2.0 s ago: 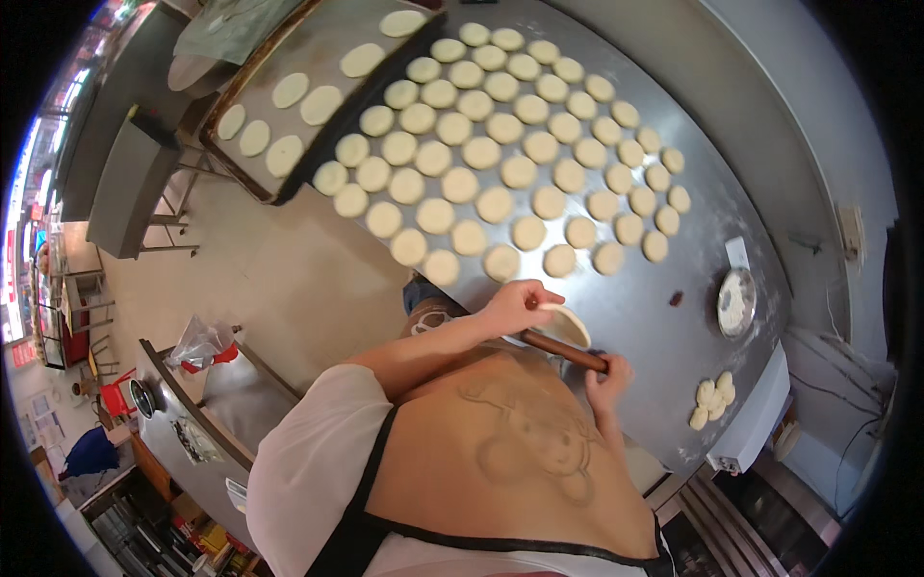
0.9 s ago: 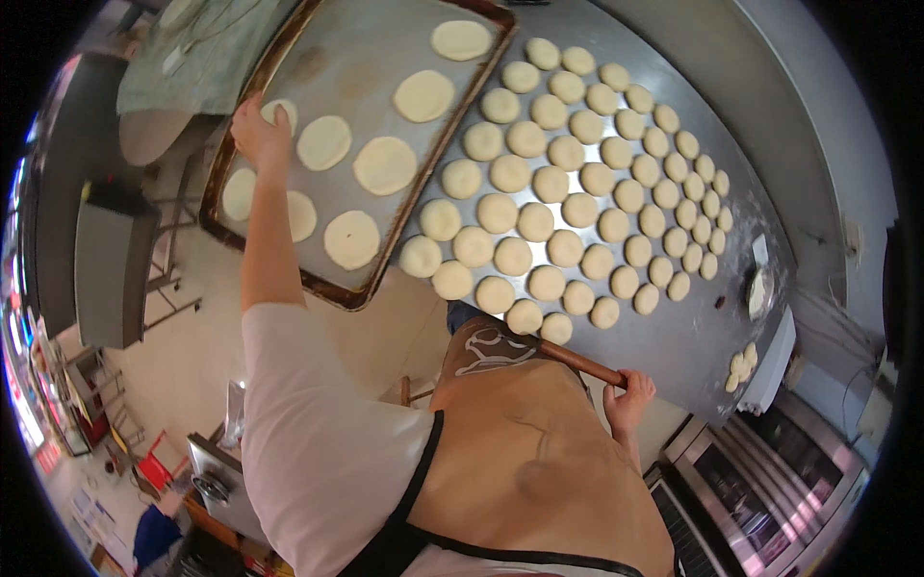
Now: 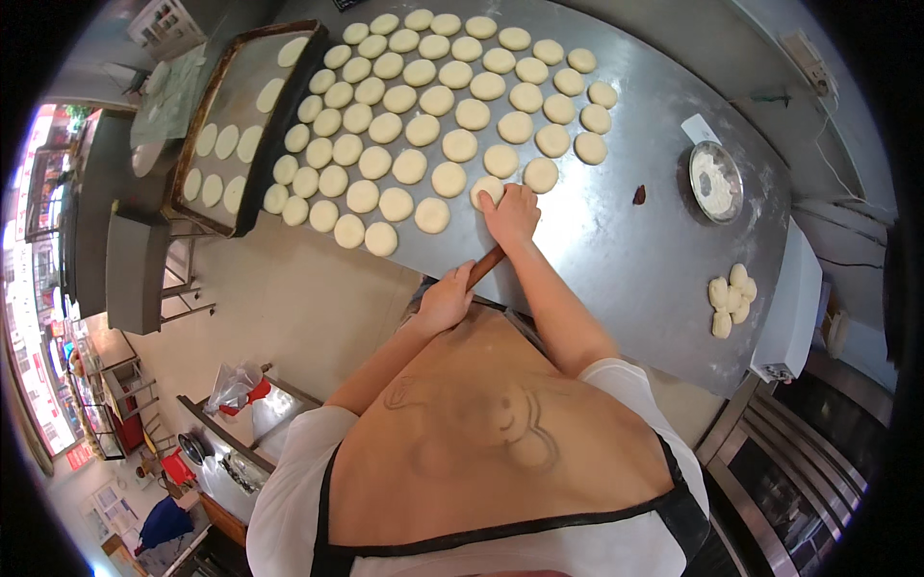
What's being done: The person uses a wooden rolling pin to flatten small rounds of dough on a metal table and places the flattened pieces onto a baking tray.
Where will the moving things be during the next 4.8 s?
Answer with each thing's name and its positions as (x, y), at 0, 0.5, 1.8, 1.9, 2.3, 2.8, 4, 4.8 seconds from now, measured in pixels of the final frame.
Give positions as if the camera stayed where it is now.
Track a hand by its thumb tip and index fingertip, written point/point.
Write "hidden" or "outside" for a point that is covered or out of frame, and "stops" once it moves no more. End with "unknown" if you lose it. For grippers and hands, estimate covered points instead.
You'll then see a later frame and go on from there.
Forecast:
wooden rolling pin: (481, 268) (495, 234) (513, 272) (516, 272) (513, 284) (510, 274) (524, 251) (500, 290)
round piece of dough: (488, 192) (525, 271) (526, 272) (526, 272) (526, 272) (531, 267) (519, 257) (522, 258)
left hand: (470, 290)/(469, 263) (480, 260)/(480, 236) (497, 278)/(505, 246) (508, 267)/(513, 228) (493, 298)/(506, 256) (531, 260)/(530, 241) (513, 237)/(516, 193) (514, 250)/(508, 237)
right hand: (488, 197)/(506, 192) (522, 258)/(528, 253) (536, 280)/(547, 275) (544, 280)/(557, 280) (537, 305)/(559, 283) (531, 304)/(551, 280) (555, 256)/(578, 234) (544, 306)/(550, 284)

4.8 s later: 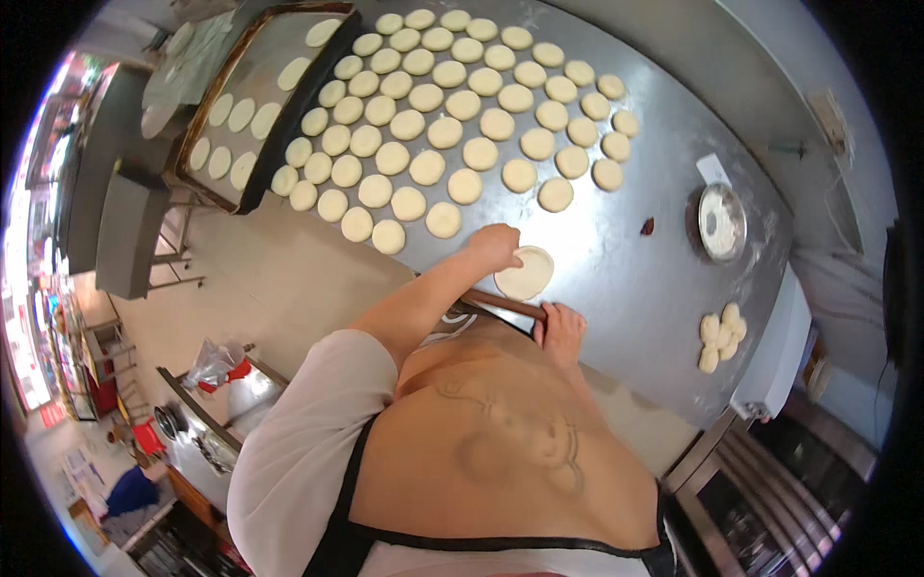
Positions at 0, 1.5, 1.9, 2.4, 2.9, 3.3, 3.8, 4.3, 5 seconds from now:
wooden rolling pin: (498, 301) (487, 333) (507, 288) (513, 276) (514, 239) (515, 235) (515, 235) (514, 230) (526, 276)
round piece of dough: (524, 273) (275, 72) stops
round piece of dough: (443, 219) (443, 219) (443, 219) (442, 220) (503, 259) hidden hidden hidden (531, 280)
left hand: (517, 264)/(513, 250) (298, 66)/(281, 55) (431, 170)/(437, 147) (495, 279)/(496, 265) (491, 256)/(500, 235) (494, 252)/(505, 227) (489, 251)/(500, 229) (477, 250)/(488, 227) (512, 271)/(522, 232)
right hand: (539, 322)/(548, 301) (503, 363)/(515, 354) (530, 310)/(539, 297) (448, 228)/(463, 219) (507, 257)/(514, 245) (515, 262)/(524, 264) (504, 258)/(532, 238) (506, 249)/(540, 232) (552, 283)/(565, 286)

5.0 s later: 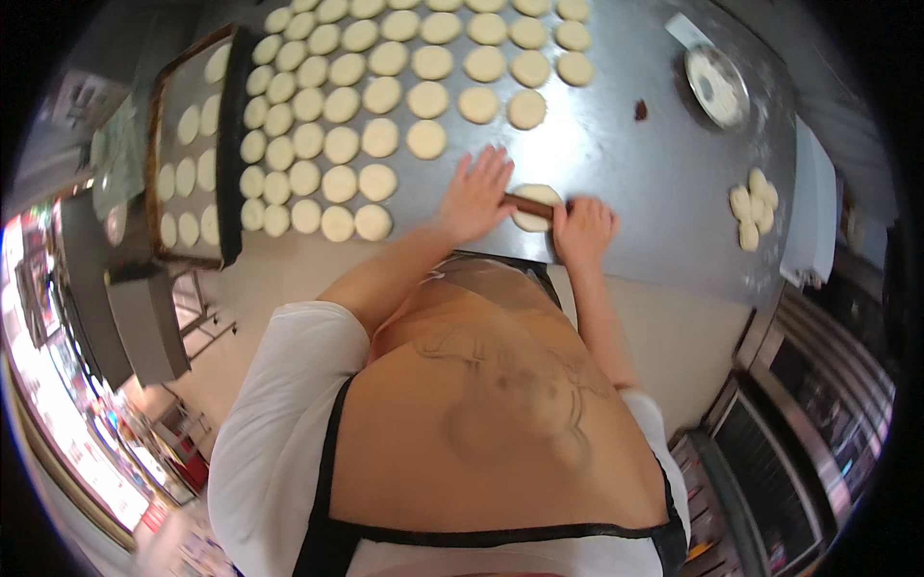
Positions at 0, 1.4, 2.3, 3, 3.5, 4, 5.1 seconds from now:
wooden rolling pin: (528, 205) (533, 252) (527, 251) (509, 209) (515, 207) (511, 234) (507, 175)
round piece of dough: (536, 206) (527, 210) (522, 210) (506, 199) stops
left hand: (512, 205)/(507, 160) (517, 207)/(502, 191) (524, 202)/(521, 180) (485, 214)/(478, 168) (495, 219)/(497, 177) (513, 200)/(505, 191) (509, 168)/(520, 142)
right hand: (559, 202)/(575, 201) (564, 257)/(571, 245) (565, 255)/(570, 244) (534, 217)/(553, 186) (547, 214)/(563, 181) (542, 246)/(550, 227) (546, 173)/(568, 145)

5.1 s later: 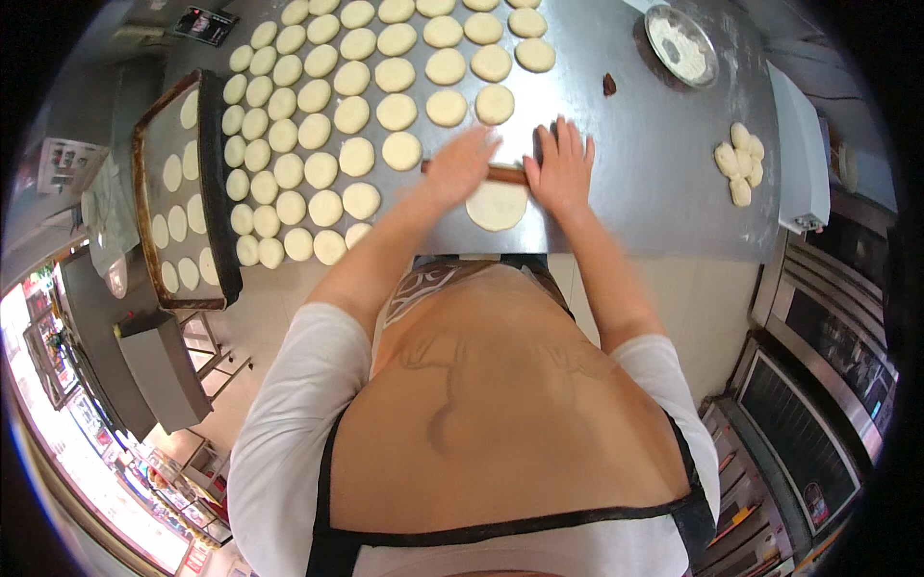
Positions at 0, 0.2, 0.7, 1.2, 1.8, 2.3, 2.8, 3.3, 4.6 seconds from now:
wooden rolling pin: (489, 173) (493, 224) (528, 237) (528, 239) (526, 226) (483, 216) (469, 215) (474, 171) (474, 167)
round piece of dough: (497, 201) (505, 197) (410, 199) (164, 179) (164, 177) (154, 183) stops
round piece of dough: (494, 104) (494, 104) (494, 104) (494, 104) (494, 104) (494, 104) (496, 105) (495, 210) hidden
left hand: (490, 166)/(497, 139) (499, 192)/(491, 177) (394, 184)/(392, 182) (148, 191)/(156, 170) (160, 171)/(149, 175) (395, 189)/(397, 162) (461, 232)/(464, 207) (465, 198)/(457, 174) (459, 205)/(461, 174)
right hand: (527, 165)/(545, 133) (531, 239)/(540, 210) (563, 246)/(565, 230) (562, 263)/(568, 248) (550, 252)/(558, 236) (517, 225)/(519, 203) (498, 107)/(520, 94) (498, 195)/(499, 183) (467, 184)/(479, 150)

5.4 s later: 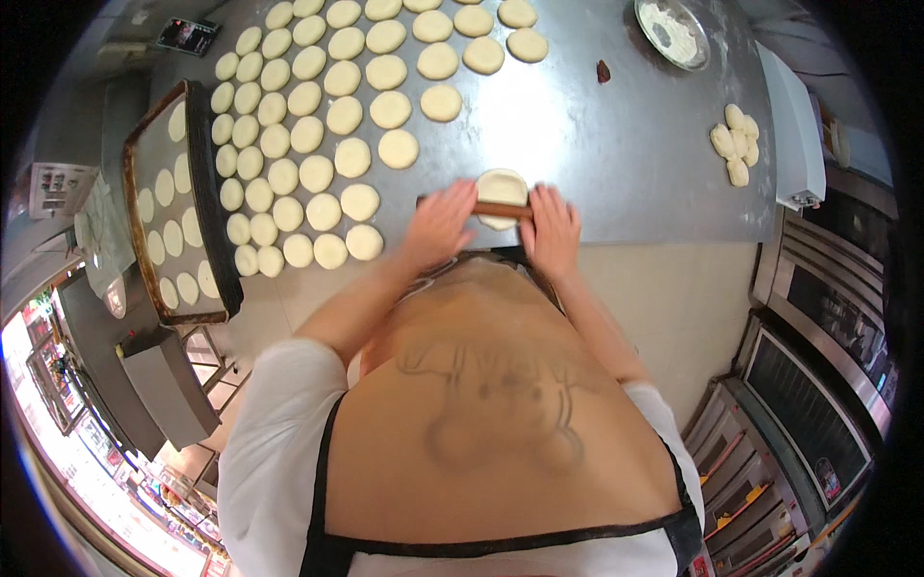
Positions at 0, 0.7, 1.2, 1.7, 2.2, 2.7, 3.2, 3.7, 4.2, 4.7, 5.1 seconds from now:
wooden rolling pin: (487, 208) (503, 234) (467, 167) (507, 200) (502, 207) (505, 197) (528, 229) (511, 218) (517, 231) (475, 207) (469, 222)
round piece of dough: (501, 198) (515, 205) (501, 191) (511, 186) (511, 186) (511, 186) (494, 209) (168, 146) (174, 132) (157, 141) (157, 141)
left hand: (473, 220)/(472, 178) (517, 200)/(511, 190) (470, 212)/(454, 200) (487, 200)/(485, 159) (484, 222)/(479, 175) (502, 188)/(495, 157) (480, 205)/(468, 201) (151, 156)/(162, 135) (166, 127)/(160, 130) (427, 190)/(433, 164) (465, 235)/(473, 214)
right hand: (522, 216)/(535, 186) (541, 239)/(540, 227) (510, 159)/(524, 147) (531, 211)/(546, 197) (532, 215)/(547, 183) (538, 218)/(547, 181) (560, 226)/(558, 211) (537, 241)/(540, 223) (542, 260)/(549, 244) (514, 213)/(520, 193) (418, 148)/(425, 131)

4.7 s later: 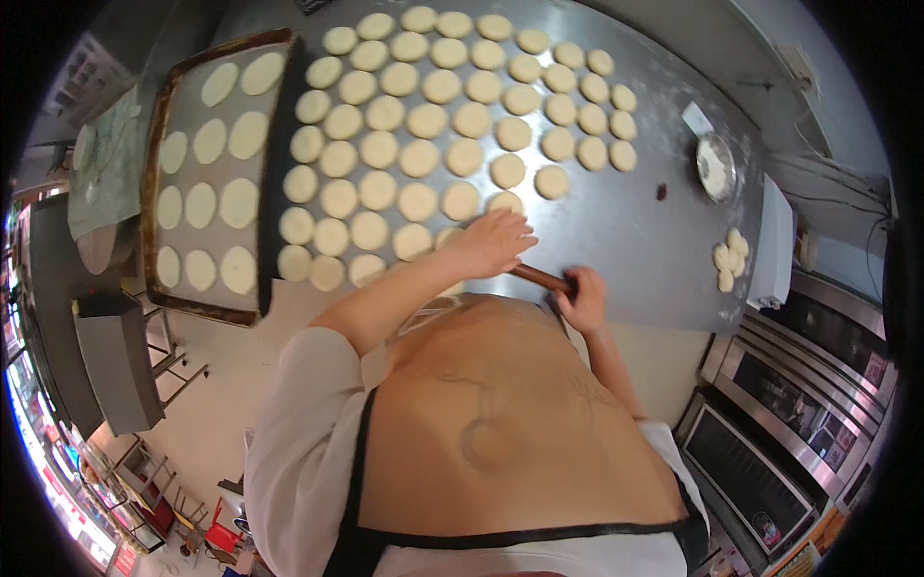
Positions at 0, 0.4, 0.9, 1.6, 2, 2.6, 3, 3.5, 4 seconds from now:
wooden rolling pin: (531, 276) (526, 288) (546, 244) (534, 226) (529, 224) (554, 240) (557, 241) (535, 297) (554, 258)
round piece of dough: (505, 206) (502, 211) (547, 272) hidden hidden (556, 259) (563, 243) (554, 259) (545, 264)
left hand: (514, 255)/(530, 235) (520, 299)/(533, 282) (524, 263)/(526, 242) (515, 250)/(518, 224) (511, 256)/(516, 233) (550, 227)/(545, 185) (550, 232)/(559, 203) (559, 251)/(549, 236) (541, 243)/(533, 201)
right hand: (564, 289)/(573, 275) (507, 212)/(517, 199) (541, 263)/(541, 249) (531, 247)/(551, 222) (528, 241)/(546, 214) (582, 232)/(595, 218) (581, 232)/(600, 209) (566, 303)/(570, 290) (574, 274)/(579, 263)

